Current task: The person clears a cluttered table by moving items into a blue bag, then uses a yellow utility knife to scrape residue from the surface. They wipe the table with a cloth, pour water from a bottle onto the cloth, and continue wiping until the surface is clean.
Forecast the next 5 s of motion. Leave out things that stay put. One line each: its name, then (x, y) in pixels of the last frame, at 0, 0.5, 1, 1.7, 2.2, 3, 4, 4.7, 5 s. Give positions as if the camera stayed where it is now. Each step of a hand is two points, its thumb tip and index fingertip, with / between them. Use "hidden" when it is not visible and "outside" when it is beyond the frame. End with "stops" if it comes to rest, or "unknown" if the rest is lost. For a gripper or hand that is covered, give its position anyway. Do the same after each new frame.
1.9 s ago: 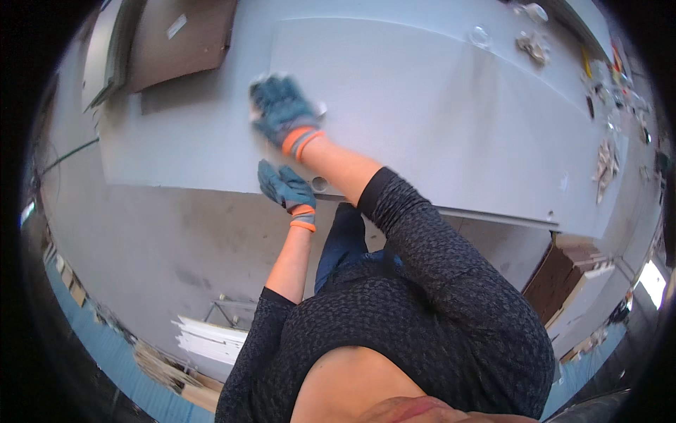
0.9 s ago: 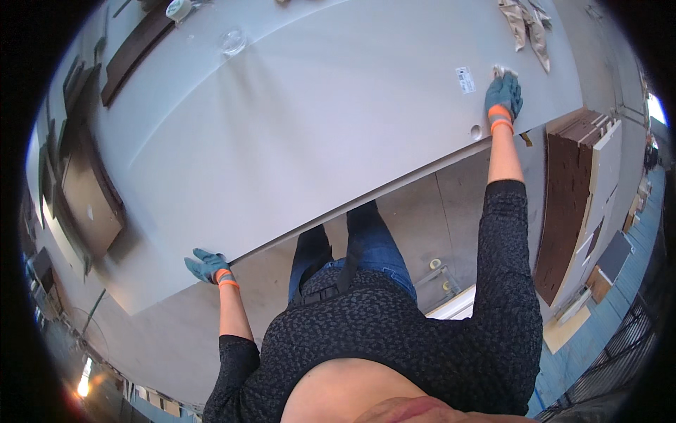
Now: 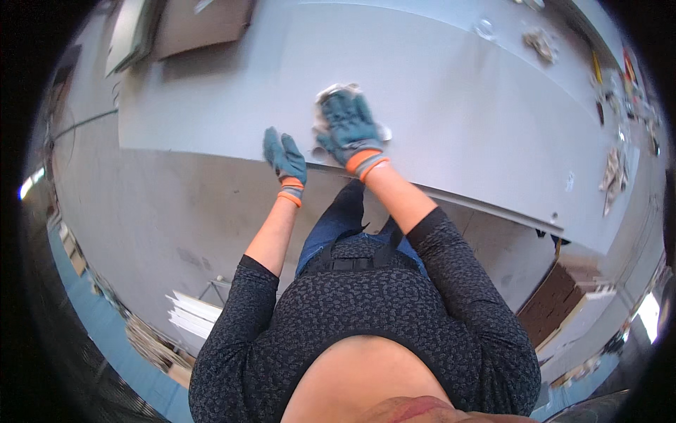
white wiping cloth: (342, 106) (292, 99) (293, 159) (427, 106) (562, 123) (436, 31) hidden (320, 0) (320, 0)
left hand: (284, 138)/(268, 131) (260, 209)/(257, 203) (258, 179)/(253, 176) (370, 93)/(351, 81) (364, 99)/(341, 85) (341, 122)/(319, 102) (182, 159)/(177, 136) (380, 82)/(367, 54) (436, 93)/(432, 69)
right hand: (322, 134)/(330, 97) (278, 131)/(269, 101) (305, 179)/(283, 170) (412, 113)/(420, 86) (554, 120)/(567, 117) (414, 34)/(429, 21) (239, 196)/(226, 188) (414, 81)/(415, 68) (554, 130)/(556, 123)

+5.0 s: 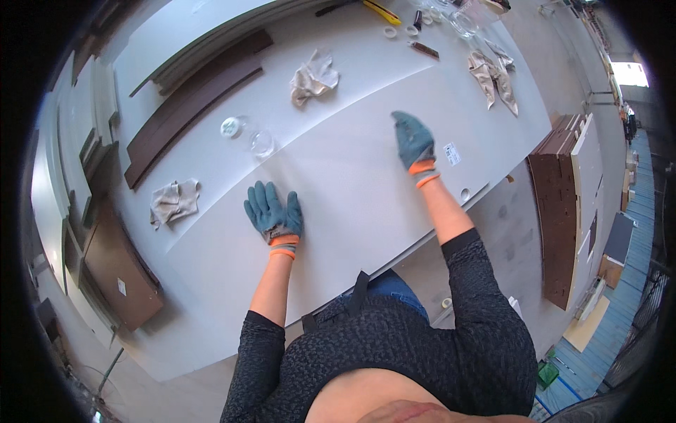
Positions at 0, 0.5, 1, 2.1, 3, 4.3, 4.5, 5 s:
small white tube: hidden hidden hidden hidden (490, 84) (423, 135) stops
small stained grey-white rag: (501, 55) (501, 55) (501, 55) (501, 55) (501, 55) (509, 71) (498, 67) (476, 68)
left hand: (288, 196)/(270, 185) (293, 198)/(274, 186) (273, 205)/(251, 194) (346, 157)/(332, 140) (372, 149)/(361, 128) (416, 134)/(421, 122) stops
right hand: (397, 124)/(394, 115) (410, 49)/(410, 45) (371, 72)/(374, 60) (455, 86)/(453, 85) (491, 88)/(494, 86) (481, 62)/(487, 56) (488, 73)/(492, 71) (493, 69)/(494, 64)

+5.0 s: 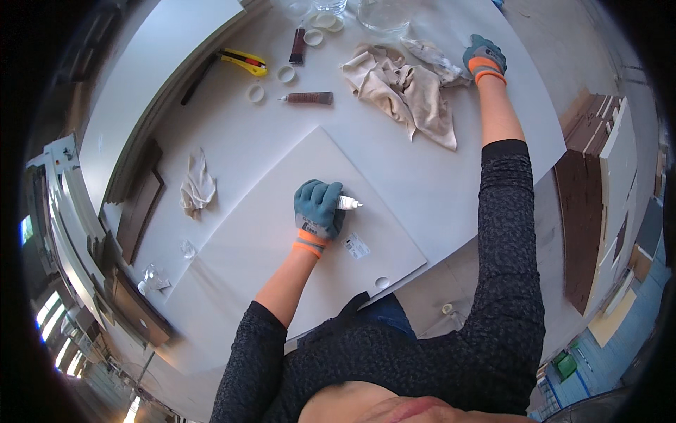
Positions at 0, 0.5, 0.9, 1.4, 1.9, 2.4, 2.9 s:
small white tube: (348, 203) (348, 200) (346, 193) (290, 268) (243, 364) (247, 392) (235, 387)
flat pale scraper strip: hidden (463, 45) (452, 55) (397, 154) (233, 358) (233, 385) (220, 381)
left hand: (342, 202)/(340, 186) (348, 198)/(341, 184) (348, 195)/(340, 179) (295, 278)/(293, 264) (248, 365)/(244, 359) (241, 392)/(254, 391) (235, 388)/(243, 383)
right hand: (472, 47)/(474, 38) (459, 57)/(464, 51) (444, 73)/(454, 70) (388, 171)/(403, 155) (240, 369)/(242, 360) (244, 391)/(242, 389) (229, 388)/(222, 381)

